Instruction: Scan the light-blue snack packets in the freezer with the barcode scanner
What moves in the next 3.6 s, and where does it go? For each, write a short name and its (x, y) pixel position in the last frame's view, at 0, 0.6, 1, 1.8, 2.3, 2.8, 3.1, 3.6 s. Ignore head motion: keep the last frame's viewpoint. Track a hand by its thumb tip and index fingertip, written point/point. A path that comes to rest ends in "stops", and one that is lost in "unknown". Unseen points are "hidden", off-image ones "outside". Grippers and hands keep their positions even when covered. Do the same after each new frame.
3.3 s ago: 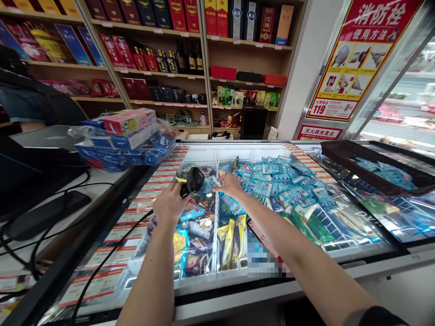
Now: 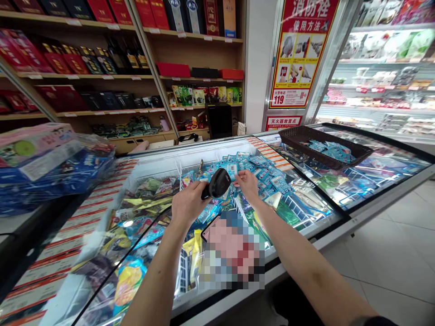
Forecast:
black handheld barcode scanner: (217, 184) (217, 185) (216, 191) (234, 193) (221, 208) stops
left hand: (210, 195)/(208, 186) (209, 195)/(208, 186) (209, 201)/(208, 191) (232, 207)/(231, 188) (210, 197)/(187, 169) (190, 210)/(203, 225) (125, 221)/(162, 269) unknown
right hand: (237, 175)/(237, 175) (238, 174)/(238, 172) (240, 173)/(240, 171) (248, 169)/(244, 170) (247, 193)/(246, 168) (248, 187)/(241, 218) (270, 178)/(260, 227) (253, 180)/(249, 218)

